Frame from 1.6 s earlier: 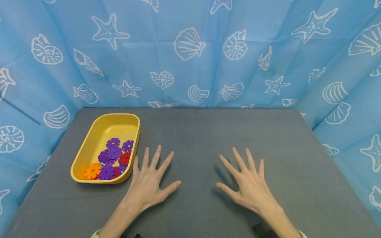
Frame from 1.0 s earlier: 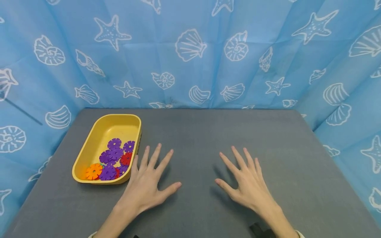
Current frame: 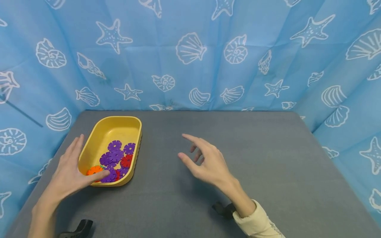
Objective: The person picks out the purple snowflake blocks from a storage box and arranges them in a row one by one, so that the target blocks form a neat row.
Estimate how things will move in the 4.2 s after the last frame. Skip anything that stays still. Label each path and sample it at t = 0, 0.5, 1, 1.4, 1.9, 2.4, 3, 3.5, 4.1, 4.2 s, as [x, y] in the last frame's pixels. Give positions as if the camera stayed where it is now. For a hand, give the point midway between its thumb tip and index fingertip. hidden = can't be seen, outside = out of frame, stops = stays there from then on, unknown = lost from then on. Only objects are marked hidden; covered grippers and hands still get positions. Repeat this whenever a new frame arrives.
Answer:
purple snowflake block: [109, 176] [109, 176] [109, 176] [107, 173] [106, 174] [106, 174] [107, 173] [106, 165] [136, 140] [143, 137]
left hand: [99, 153] [98, 164] stops
right hand: [184, 146] [139, 153] [105, 168] [103, 172] [108, 176] [113, 177] [112, 176] [108, 167] [137, 140] [143, 138]

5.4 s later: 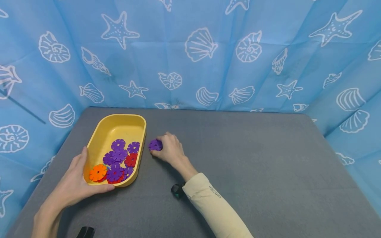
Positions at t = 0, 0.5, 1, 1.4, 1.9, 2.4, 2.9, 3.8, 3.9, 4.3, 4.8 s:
purple snowflake block: [115, 173] [115, 173] [115, 173] [115, 173] [112, 170] [111, 173] [111, 173] [107, 164] [108, 163] [127, 152] [169, 141]
right hand: [157, 145] [159, 143] [144, 136] [117, 154] [106, 173] [114, 177] [115, 176] [107, 167] [108, 164] [127, 152] [169, 142]

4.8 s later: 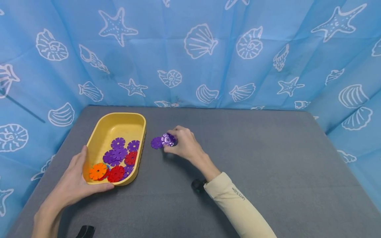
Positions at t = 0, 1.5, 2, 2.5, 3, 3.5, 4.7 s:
purple snowflake block: [119, 153] [119, 153] [119, 153] [119, 153] [117, 160] [114, 161] [118, 150]
right hand: [169, 140] [154, 139] [116, 149] [109, 159] [120, 162] [118, 164] [117, 152]

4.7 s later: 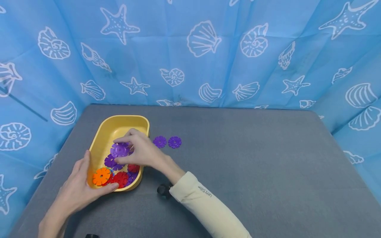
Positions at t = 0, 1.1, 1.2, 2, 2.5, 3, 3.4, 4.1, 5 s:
purple snowflake block: [120, 150] [188, 139] stops
right hand: [119, 152] [187, 139] [188, 140] [189, 142] [188, 140] [169, 136] [141, 144] [126, 178] [126, 179]

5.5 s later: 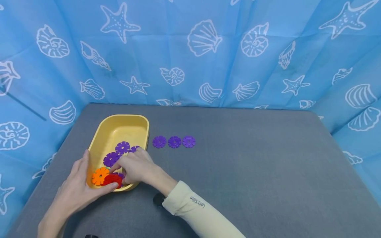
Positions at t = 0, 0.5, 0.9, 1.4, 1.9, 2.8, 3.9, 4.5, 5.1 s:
purple snowflake block: [121, 176] [117, 172] [116, 167] [116, 160] [126, 152] [200, 143] stops
red snowflake block: [113, 180] [111, 180] [113, 181] [121, 179] stops
right hand: [119, 177] [116, 173] [118, 167] [120, 156] [136, 149] [209, 140] [208, 140] [198, 139] [139, 153]

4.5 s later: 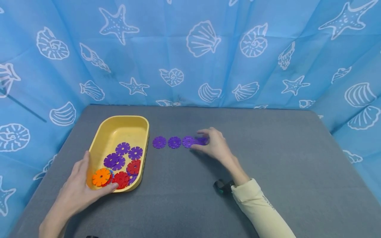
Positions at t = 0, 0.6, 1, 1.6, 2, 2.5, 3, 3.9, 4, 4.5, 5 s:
purple snowflake block: [132, 178] [132, 178] hidden hidden hidden hidden hidden [119, 168] [119, 165] [122, 162] [133, 155]
red snowflake block: [134, 167] [134, 167] hidden hidden hidden hidden [135, 151] [137, 144] stops
right hand: [197, 140] [138, 154] [121, 173] [129, 173] [129, 172] [129, 171] [128, 169] [117, 171] [116, 169] [117, 165] [130, 158]

